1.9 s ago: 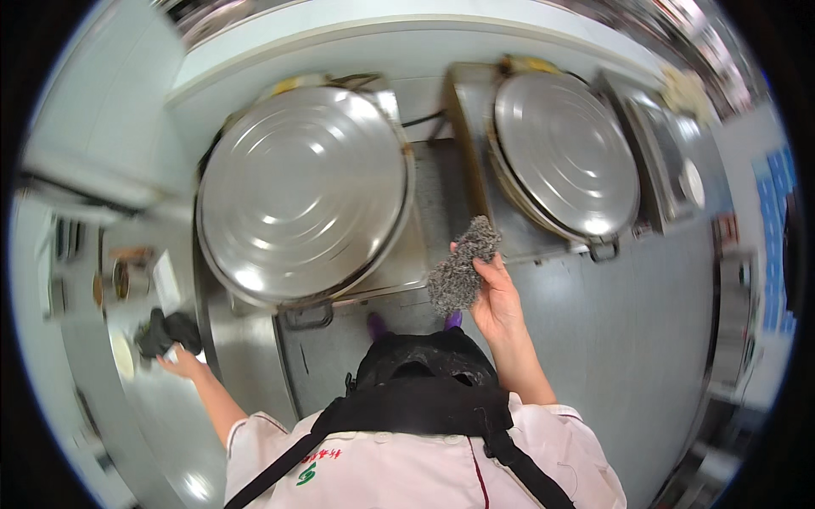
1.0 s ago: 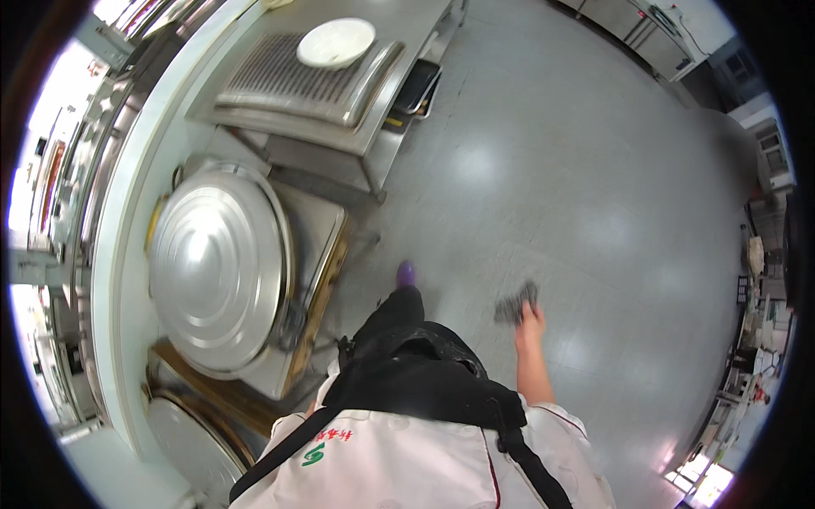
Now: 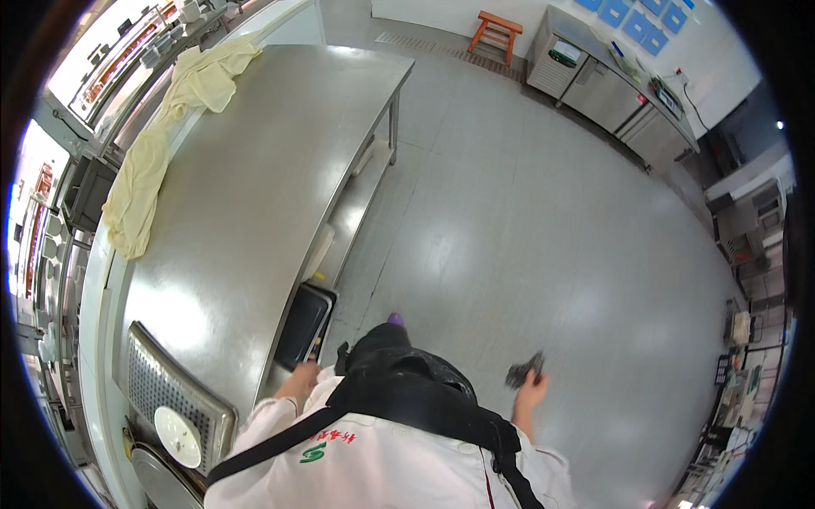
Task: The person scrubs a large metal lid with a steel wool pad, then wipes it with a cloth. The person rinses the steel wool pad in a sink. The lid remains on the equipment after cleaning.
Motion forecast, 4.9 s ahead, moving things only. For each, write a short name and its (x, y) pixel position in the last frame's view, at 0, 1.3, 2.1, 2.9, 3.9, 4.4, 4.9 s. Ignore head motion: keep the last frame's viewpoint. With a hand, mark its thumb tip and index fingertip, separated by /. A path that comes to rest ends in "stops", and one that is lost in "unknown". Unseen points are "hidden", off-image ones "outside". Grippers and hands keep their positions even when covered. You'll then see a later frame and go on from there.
steel wool pad: (525, 372) hidden outside outside outside outside outside
left hand: (319, 368)/(318, 364) (390, 42)/(387, 43) outside outside outside outside outside
right hand: (530, 370)/(537, 370) (504, 79)/(510, 82) outside outside outside outside outside

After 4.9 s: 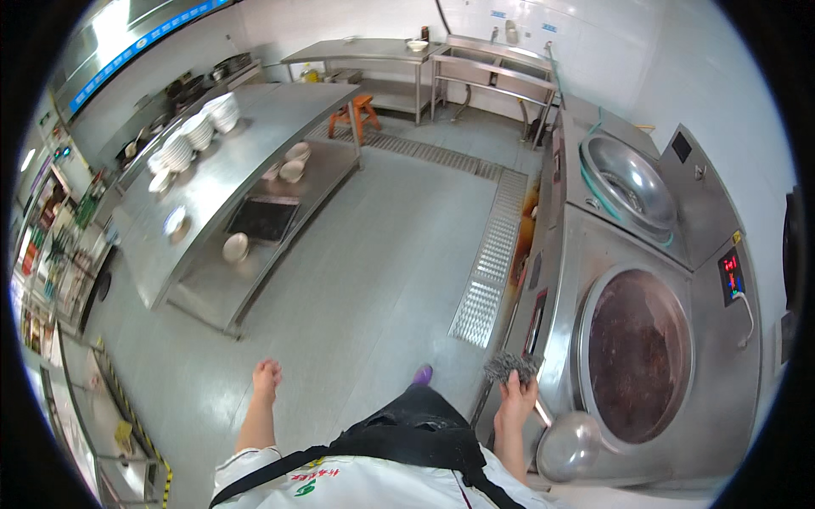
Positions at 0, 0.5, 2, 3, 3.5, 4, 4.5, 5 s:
steel wool pad: (511, 368) (499, 173) (478, 69) (446, 48) stops
square steel pan: hidden hidden (465, 51) (470, 71) (478, 76) (492, 71) stops
left hand: (272, 364)/(272, 361) (334, 331)/(338, 333) (422, 77)/(421, 80) (459, 81)/(454, 77) (463, 83)/(462, 78) (486, 73)/(483, 73) (500, 62)/(505, 69) (496, 64)/(502, 69)
right hand: (514, 372)/(522, 369) (504, 177)/(510, 179) (482, 69)/(483, 70) (507, 35)/(512, 35) (511, 34)/(513, 36) (507, 56)/(505, 57) (500, 60)/(502, 64) (500, 56)/(499, 58)

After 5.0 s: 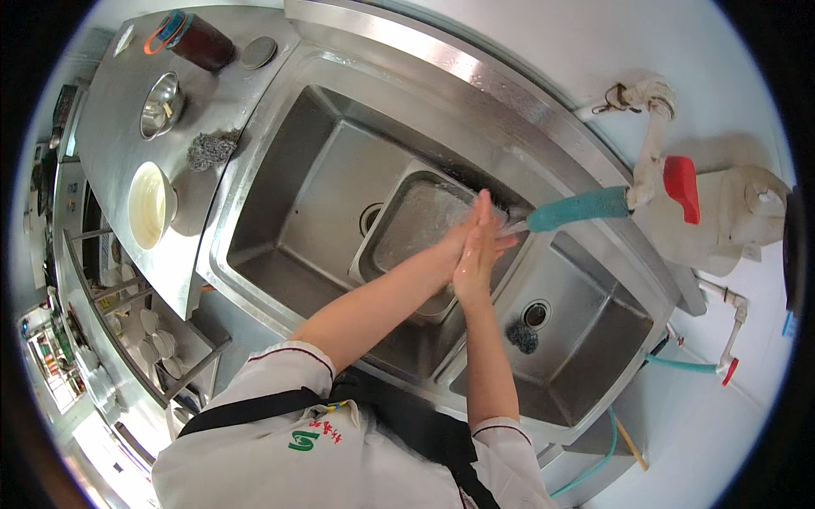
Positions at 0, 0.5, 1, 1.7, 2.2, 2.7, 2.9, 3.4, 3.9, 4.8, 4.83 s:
square steel pan: (418, 233) (418, 233) (418, 233) (418, 233) (418, 233) (435, 238) (432, 239) (402, 234) (415, 207) (433, 288) (434, 292)
left hand: (477, 199)/(500, 217) (510, 217)/(525, 226) (520, 201)/(549, 218) (535, 214)/(554, 227) (541, 204)/(560, 218) (386, 221)/(373, 211) (375, 248)/(369, 235) (349, 268)/(356, 262) (327, 267)/(318, 271) (367, 325)/(372, 315) (368, 326)/(370, 318)
right hand: (503, 220)/(505, 191) (484, 224)/(508, 199) (513, 221)/(528, 194) (543, 201)/(532, 179) (491, 236)/(513, 201) (519, 249)/(507, 233) (527, 217)/(518, 202) (519, 235)/(514, 219) (510, 249)/(532, 227) (622, 291)/(637, 267) (644, 285)/(664, 258)

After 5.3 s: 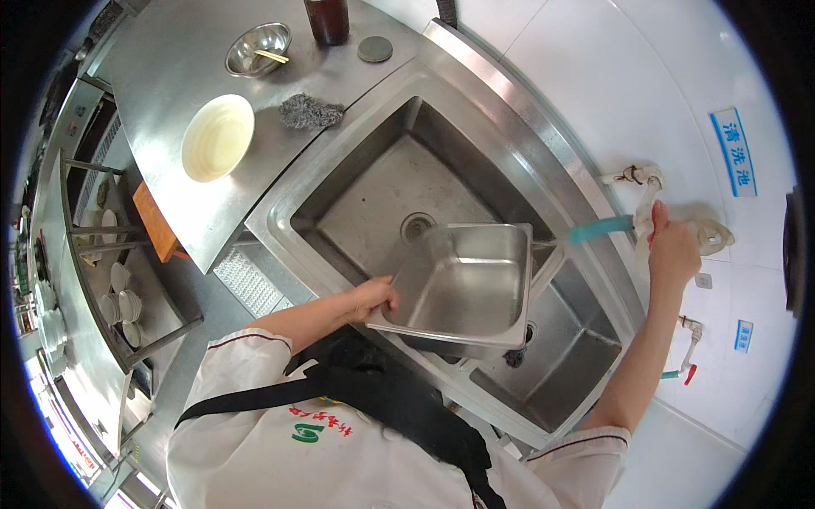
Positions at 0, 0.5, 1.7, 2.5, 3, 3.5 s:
square steel pan: (461, 285) (452, 258) hidden hidden hidden hidden
left hand: (396, 301)/(405, 293) (418, 256)/(418, 243) (270, 475)/(277, 469) (210, 437)/(221, 423) (188, 447)/(189, 443) (200, 451)/(202, 449)
right hand: (658, 208)/(664, 241) (623, 298)/(623, 293) (238, 337)/(229, 331) (181, 382)/(183, 378) (166, 439)/(168, 445) (166, 451)/(168, 455)

